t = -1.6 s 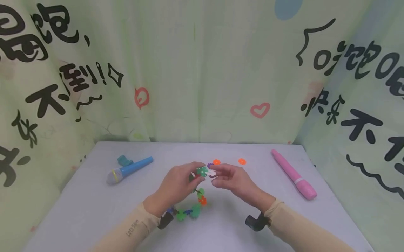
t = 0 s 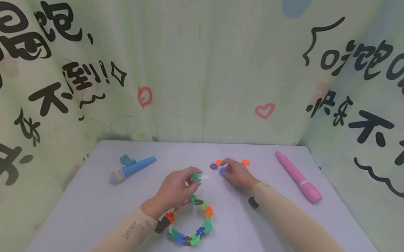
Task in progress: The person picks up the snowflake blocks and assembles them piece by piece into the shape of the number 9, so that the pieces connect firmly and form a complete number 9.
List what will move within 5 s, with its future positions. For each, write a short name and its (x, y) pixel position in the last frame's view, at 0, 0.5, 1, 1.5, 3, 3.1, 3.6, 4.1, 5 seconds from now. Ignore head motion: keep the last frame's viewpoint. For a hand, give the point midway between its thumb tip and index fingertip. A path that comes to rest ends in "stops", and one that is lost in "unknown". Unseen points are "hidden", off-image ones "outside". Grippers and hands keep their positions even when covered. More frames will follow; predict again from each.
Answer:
blue snowflake block: (223, 171) (220, 173) (216, 179) (214, 181) (211, 185) (211, 184) stops
right hand: (227, 169) (223, 172) (218, 177) (217, 180) (215, 184) (215, 184) (235, 170) (250, 161) (252, 167)

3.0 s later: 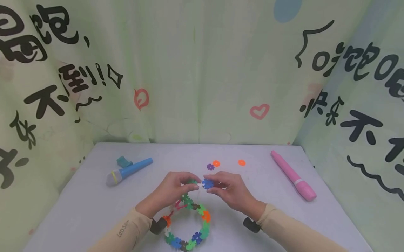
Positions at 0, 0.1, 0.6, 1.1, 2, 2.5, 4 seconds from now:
orange snowflake block: (242, 163) (242, 163) (242, 163) (242, 163) (246, 167) (233, 169) (213, 181)
right hand: (212, 184) (212, 183) (231, 170) (246, 161) (249, 167) (236, 168) (215, 181)

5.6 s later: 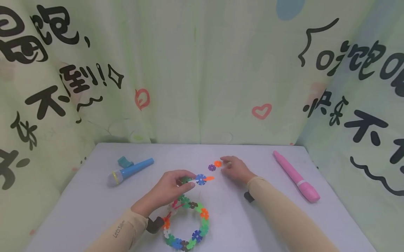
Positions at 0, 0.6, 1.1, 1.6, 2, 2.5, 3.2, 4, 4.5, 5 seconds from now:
blue snowflake block: (201, 179) (201, 180) (201, 180) (198, 178) (199, 178) (199, 177) (199, 178) (199, 180) (197, 182) (193, 181)
orange snowflake block: (210, 178) (210, 179) (209, 179) (207, 177) (208, 176) (207, 175) (208, 177) (206, 180) (204, 182) (201, 181)
orange snowflake block: (218, 164) (219, 168) (220, 171) (219, 169) (219, 171) (221, 175) (218, 175) (214, 180) (212, 181) (208, 180)
right hand: (227, 164) (225, 167) (226, 170) (224, 166) (222, 168) (223, 171) (219, 173) (217, 177) (217, 176) (221, 167)

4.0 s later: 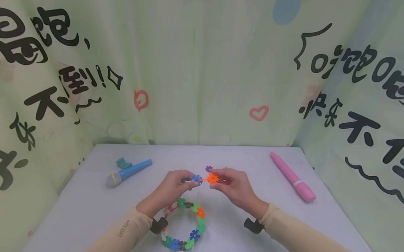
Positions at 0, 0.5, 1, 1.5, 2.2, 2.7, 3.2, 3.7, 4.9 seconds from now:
white snowflake block: (190, 181) (188, 183) (185, 183) (183, 182) (183, 182) (182, 182) (182, 183) (184, 183) (183, 186)
blue snowflake block: (197, 180) (195, 182) (192, 181) stops
orange snowflake block: (205, 180) (202, 182) (199, 181) (197, 180) (196, 179) (196, 179) (196, 180) (198, 181) (197, 184)
orange snowflake block: (213, 179) (211, 180) (207, 179) (205, 178) (204, 177) (204, 178) (204, 178) (206, 180) (205, 183)
purple snowflake block: (209, 169) (209, 169) (209, 169) (209, 169) (213, 170) (214, 171) (220, 176) (216, 177) (214, 181)
right hand: (215, 178) (215, 177) (219, 168) (215, 167) (217, 171) (218, 169) (222, 176) (219, 177) (216, 180)

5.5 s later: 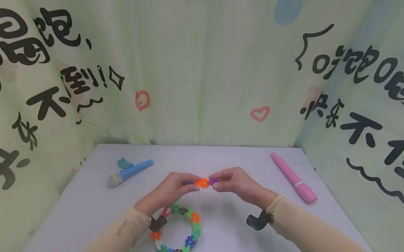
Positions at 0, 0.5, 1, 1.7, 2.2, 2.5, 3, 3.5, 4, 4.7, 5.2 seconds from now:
multicolored snowflake block assembly: (175, 209) (175, 208) (173, 209) (173, 208) (173, 208) (173, 209) (173, 210) (173, 211) (178, 213) (184, 206) (188, 204)
blue snowflake block: (189, 183) (188, 182) (186, 180) (184, 176) (183, 176) (182, 175) (177, 174) hidden hidden (169, 187) (170, 187)
orange snowflake block: (197, 183) (196, 182) (192, 178) (191, 176) (190, 175) (188, 173) (182, 171) (172, 169) (171, 173) (171, 180) (170, 181)
orange snowflake block: (205, 183) (203, 182) (200, 177) (198, 172) (197, 172) (195, 169) (187, 168) (176, 164) (173, 169) (173, 175) (170, 175)
purple snowflake block: (213, 181) (212, 180) (208, 175) (206, 169) (205, 167) (202, 164) (193, 161) (178, 157) (175, 164) (174, 170) (170, 169)
left hand: (208, 184) (208, 183) (203, 179) (201, 176) (198, 175) (196, 174) (189, 171) (179, 167) (181, 179) (180, 188) (179, 186)
right hand: (216, 181) (214, 180) (215, 194) (204, 220) (201, 227) (203, 228) (203, 220) (204, 208) (208, 194) (212, 178) (212, 178)

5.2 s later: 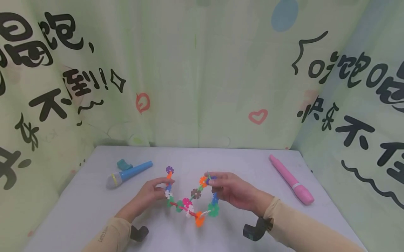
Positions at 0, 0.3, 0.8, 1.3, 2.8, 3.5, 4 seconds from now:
multicolored snowflake block assembly: (187, 205) (191, 204) (193, 202) (196, 201) (212, 200) (216, 207) (216, 210)
white snowflake block: (169, 195) (171, 195) (170, 195) (172, 196) (189, 219) (205, 235) (208, 238)
blue snowflake block: (169, 188) (170, 188) (167, 189) (168, 190) (182, 218) (197, 238) (201, 241)
orange snowflake block: (170, 182) (171, 183) (165, 185) (163, 186) (174, 217) hidden hidden
orange snowflake block: (169, 176) (169, 176) (163, 176) (160, 179) hidden hidden hidden
purple snowflake block: (170, 170) (169, 171) (162, 171) (157, 174) hidden hidden hidden
left hand: (178, 187) (178, 189) (175, 189) (175, 189) (187, 218) (201, 239) (204, 241)
right hand: (211, 179) (215, 176) (218, 176) (219, 175) (226, 166) (218, 171) (212, 175)

